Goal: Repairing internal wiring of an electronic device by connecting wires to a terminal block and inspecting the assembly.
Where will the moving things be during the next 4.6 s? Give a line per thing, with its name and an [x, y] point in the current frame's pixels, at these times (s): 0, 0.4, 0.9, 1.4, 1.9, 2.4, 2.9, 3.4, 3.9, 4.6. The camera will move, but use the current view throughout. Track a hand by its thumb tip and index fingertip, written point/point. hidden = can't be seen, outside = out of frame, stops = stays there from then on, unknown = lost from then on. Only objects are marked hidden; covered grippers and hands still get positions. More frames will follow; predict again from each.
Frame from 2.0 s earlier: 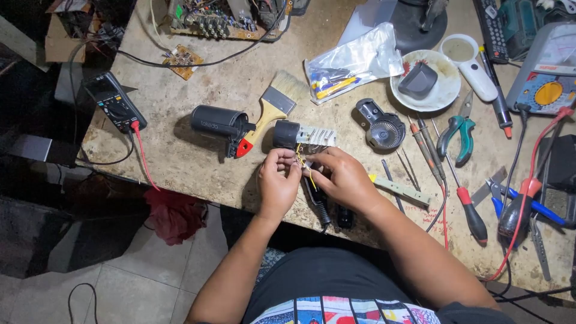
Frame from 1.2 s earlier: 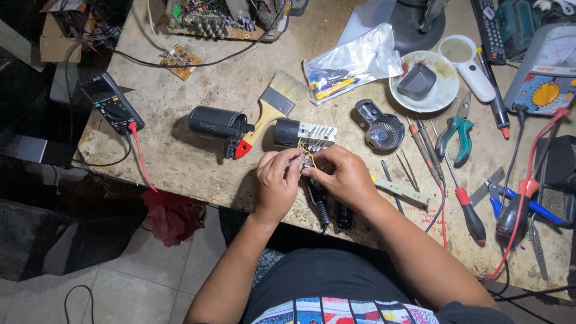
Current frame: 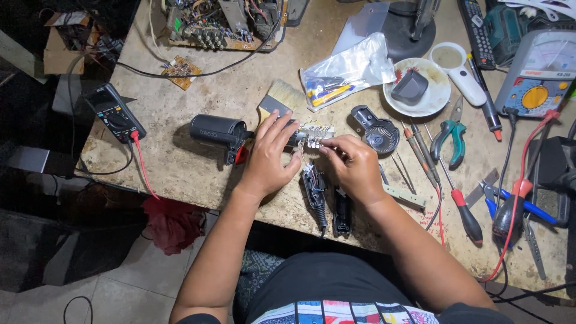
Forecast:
left hand: [299, 153]/[299, 124] [298, 139]/[298, 135] [304, 142]/[303, 132] [303, 137]/[301, 129] [302, 136]/[304, 132] stops
right hand: [323, 149]/[321, 143] [318, 138]/[318, 134] [318, 126]/[321, 127] [312, 110]/[318, 111] [327, 100]/[336, 105] [333, 129]/[335, 119] [315, 135]/[316, 132] [335, 134]/[338, 136] [347, 129]/[356, 131] [322, 131]/[327, 134]

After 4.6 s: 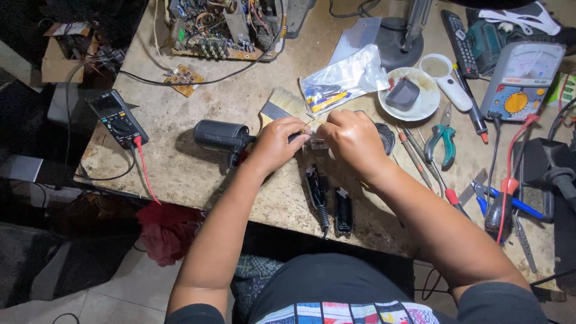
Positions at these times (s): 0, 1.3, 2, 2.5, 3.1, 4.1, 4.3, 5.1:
left hand: [307, 137]/[308, 135] [308, 142]/[305, 137] [310, 142]/[307, 132] [312, 144]/[306, 128] [306, 157]/[307, 135] [307, 148]/[308, 139] [307, 153]/[307, 144] [305, 147]/[305, 142]
right hand: [325, 132]/[330, 135] [318, 127]/[318, 135] [369, 131]/[370, 131] [359, 177]/[360, 173] [314, 169]/[319, 162] [316, 166]/[318, 160] [316, 168]/[319, 161] [320, 162]/[322, 161]

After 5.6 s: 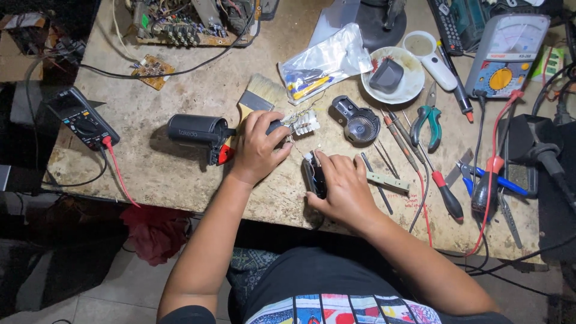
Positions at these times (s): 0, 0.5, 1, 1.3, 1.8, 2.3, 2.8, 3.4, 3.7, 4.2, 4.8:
hair dryer motor and heating element assembly: [290, 126] [292, 120] [275, 109] [274, 120] [271, 122] [272, 123] [275, 128] [276, 135] [272, 139] [267, 144] [273, 147]
black handle half with switch housing: [313, 176] [335, 162] [330, 150] [334, 153] [326, 159] [313, 166] [314, 168] [307, 168] [307, 167] [312, 160] [318, 153]
black power cord with strain relief and switch: [322, 214] [344, 221] [337, 214] [341, 217] [340, 193] [334, 202] [336, 214] [335, 217] [337, 219] [339, 217] [343, 210]
small white switch slider: hidden hidden [323, 135] [323, 141] [317, 144] [331, 148] stops
left hand: [289, 140]/[287, 132] [296, 136]/[290, 131] [280, 124]/[275, 120] [277, 131]/[273, 130] [274, 135]/[269, 130] [275, 134]/[269, 131] [278, 140]/[272, 136] [277, 145]/[272, 141] [275, 149]/[269, 145] [269, 152]/[263, 150] [275, 157]/[269, 154]
right hand: [309, 198]/[318, 153] [329, 189]/[334, 139] [313, 162]/[323, 139] [310, 168]/[315, 139] [334, 181]/[314, 144] [324, 172]/[318, 158] [325, 190]/[326, 170] [317, 188]/[322, 175] [318, 189]/[322, 176] [326, 184]/[328, 173] [331, 174]/[331, 164]

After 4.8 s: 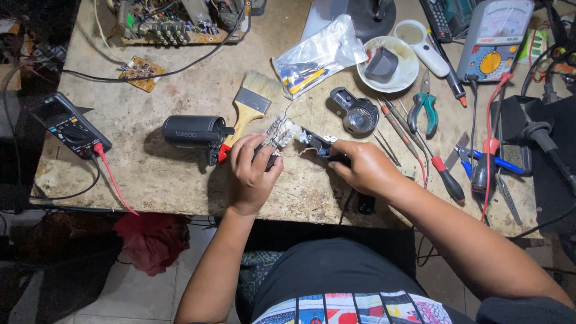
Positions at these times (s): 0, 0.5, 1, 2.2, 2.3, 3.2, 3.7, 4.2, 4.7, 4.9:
black power cord with strain relief and switch: [348, 201] [342, 162] [341, 164] [340, 170] [340, 170] [342, 169] [344, 169] [354, 220] [333, 168] [336, 167]
left hand: [278, 152]/[272, 149] [284, 145]/[276, 139] [324, 175]/[299, 154] [326, 167]/[314, 154] [323, 171]/[316, 160] [277, 146]/[278, 146] [279, 147]/[279, 147] [282, 148]/[280, 149] [282, 152]/[280, 149] [290, 152]/[291, 147]
right hand: [334, 165]/[333, 155] [347, 169]/[342, 148] [342, 171]/[340, 160] [339, 173]/[335, 172] [340, 173]/[332, 166] [330, 169]/[329, 164] [331, 175]/[334, 159] [337, 171]/[340, 179] [319, 172]/[323, 161] [321, 168]/[326, 164]

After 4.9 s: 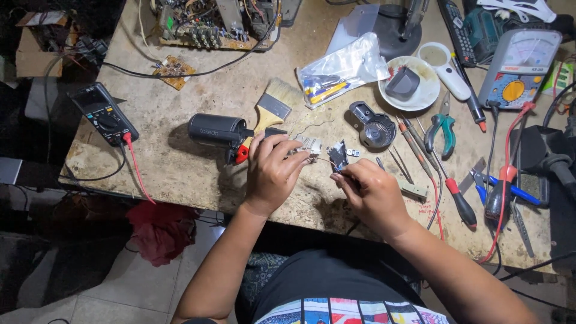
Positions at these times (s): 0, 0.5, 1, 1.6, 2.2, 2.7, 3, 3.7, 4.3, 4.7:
hair dryer motor and heating element assembly: [294, 145] [295, 147] [295, 150] [298, 174] [303, 182] [307, 190] [288, 184] [287, 156] [295, 183] [297, 189]
black power cord with strain relief and switch: [349, 178] [362, 192] [347, 157] [348, 154] [388, 177] [396, 179] [402, 187] [398, 188] [340, 123] [335, 133]
left hand: [307, 159]/[308, 154] [305, 151]/[307, 156] [306, 154]/[307, 156] [307, 151]/[306, 152] [311, 162]/[309, 156] [307, 162]/[312, 160] [301, 158]/[298, 157] [289, 152]/[280, 152] [296, 171]/[300, 161] [301, 173]/[302, 169]
right hand: [335, 177]/[340, 174] [343, 177]/[353, 193] [354, 162]/[348, 165] [357, 153]/[357, 158] [343, 138]/[358, 169] [337, 130]/[348, 162] [339, 137]/[347, 166] [333, 139]/[345, 167] [336, 148]/[315, 137] [314, 150]/[306, 144]

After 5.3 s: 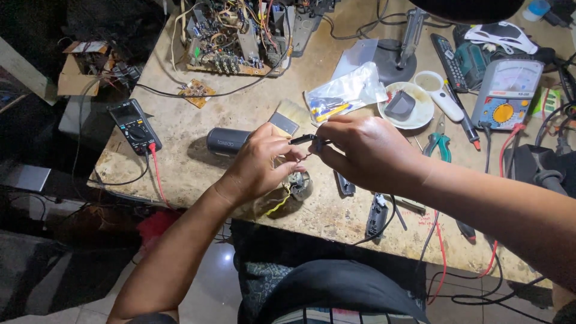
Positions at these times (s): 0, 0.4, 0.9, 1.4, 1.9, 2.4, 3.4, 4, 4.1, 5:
hair dryer motor and heating element assembly: [298, 183] [295, 184] [296, 185] [302, 180] [291, 172] [294, 172] [308, 165] [311, 156] stops
black power cord with strain relief and switch: [324, 143] [328, 134] [331, 126] [341, 144] [307, 220] [300, 219] [305, 227] [303, 219] [302, 219] [301, 229]
left hand: [304, 162]/[300, 162] [303, 171]/[299, 165] [300, 168]/[302, 162] [303, 158]/[309, 150] [291, 157]/[296, 160] [292, 155]/[294, 159] [309, 177]/[290, 149] [314, 165]/[308, 155] [312, 165]/[307, 154] [308, 162]/[302, 150]
right hand: [321, 147]/[322, 144] [321, 140]/[324, 136] [322, 134]/[329, 133] [326, 146]/[331, 147] [293, 200]/[290, 195] [297, 191]/[298, 156] [316, 192]/[320, 174] [331, 155]/[327, 147] [330, 156]/[328, 148] [326, 156]/[328, 147]

